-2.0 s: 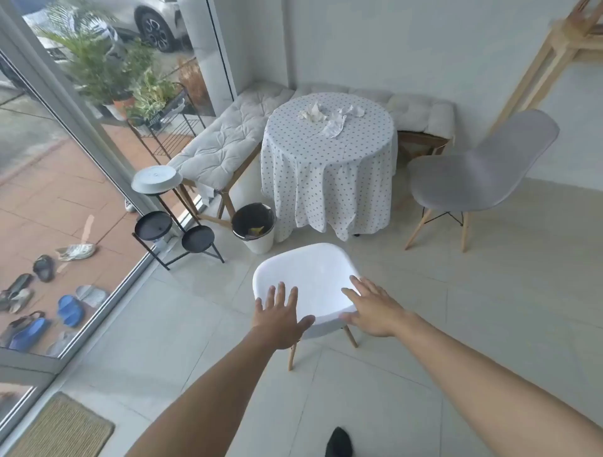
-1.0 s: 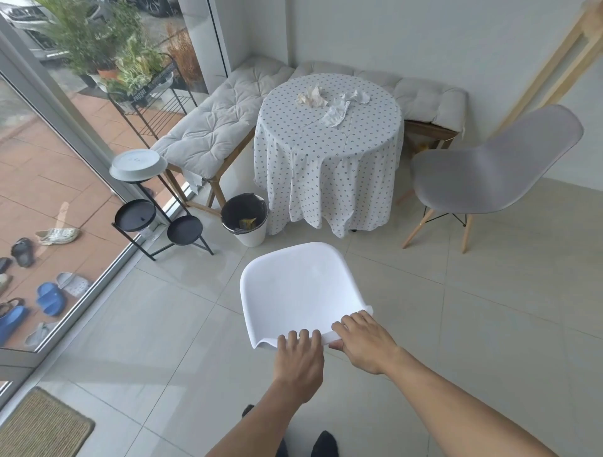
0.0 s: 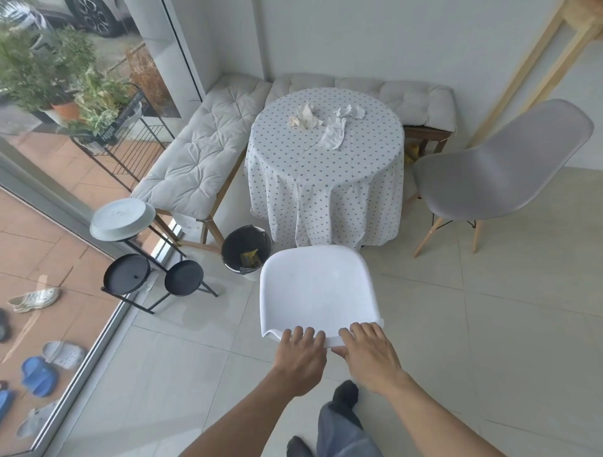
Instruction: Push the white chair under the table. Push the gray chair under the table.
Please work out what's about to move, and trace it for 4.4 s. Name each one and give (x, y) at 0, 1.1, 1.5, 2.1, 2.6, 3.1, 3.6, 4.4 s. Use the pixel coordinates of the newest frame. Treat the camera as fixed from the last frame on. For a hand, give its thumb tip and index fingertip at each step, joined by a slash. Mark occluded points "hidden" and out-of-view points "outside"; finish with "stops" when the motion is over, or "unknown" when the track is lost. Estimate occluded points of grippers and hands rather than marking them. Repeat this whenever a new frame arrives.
white chair: (318, 294) (315, 217) (313, 214) (328, 218) stops
left hand: (313, 364)/(310, 360) (298, 229)/(300, 225) (307, 213)/(308, 202) (394, 184)/(394, 171) (495, 155)/(488, 141) (521, 118)/(511, 107) (513, 104)/(496, 97) (568, 126)/(542, 127)
right hand: (335, 344)/(348, 341) (314, 227)/(326, 231) (312, 219)/(328, 218) (413, 193)/(428, 192) (525, 161)/(535, 157) (553, 114)/(560, 111) (537, 98)/(531, 96) (576, 115)/(554, 113)

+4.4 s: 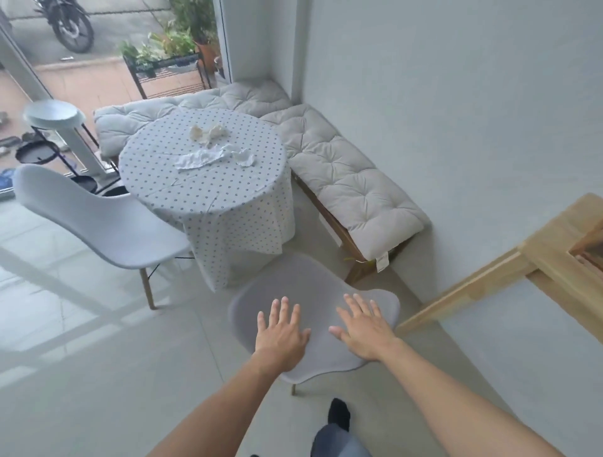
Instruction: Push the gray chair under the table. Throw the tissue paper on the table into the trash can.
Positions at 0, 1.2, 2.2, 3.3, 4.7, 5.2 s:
gray chair: (306, 311) (308, 308) (281, 252) (287, 242) stops
small white tissue: (243, 157) (243, 157) (243, 157) (243, 157) hidden (225, 151)
left hand: (306, 326)/(293, 303) (386, 331)/(369, 331) (324, 259)/(311, 259) (269, 210)/(257, 202) (188, 162)/(207, 141) (184, 156)/(189, 160)
right hand: (333, 324)/(341, 304) (387, 325)/(381, 317) (329, 254)/(328, 251) (284, 207)/(282, 200) (239, 159)/(220, 144) (230, 149)/(220, 142)

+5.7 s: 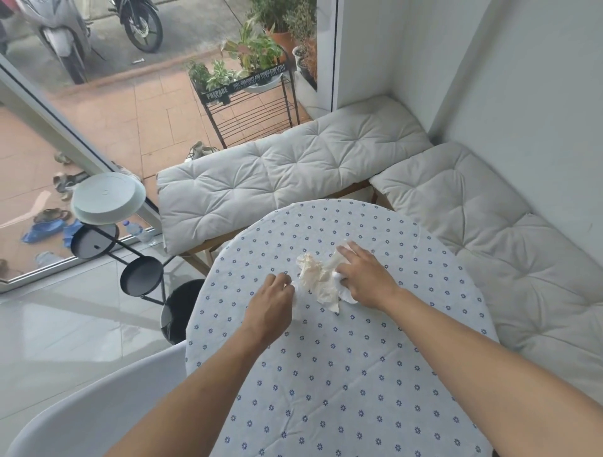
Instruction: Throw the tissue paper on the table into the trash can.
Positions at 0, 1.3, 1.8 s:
long white tissue: (293, 297) (183, 290) (89, 312)
small white tissue: (346, 293) (252, 304) (141, 319)
crumpled cream tissue: (319, 278) (246, 287) (134, 311)
left hand: (279, 296)/(285, 295) (170, 288)/(185, 280) (80, 313)/(93, 306)
right hand: (345, 278)/(342, 275) (251, 290)/(248, 282) (137, 307)/(138, 301)

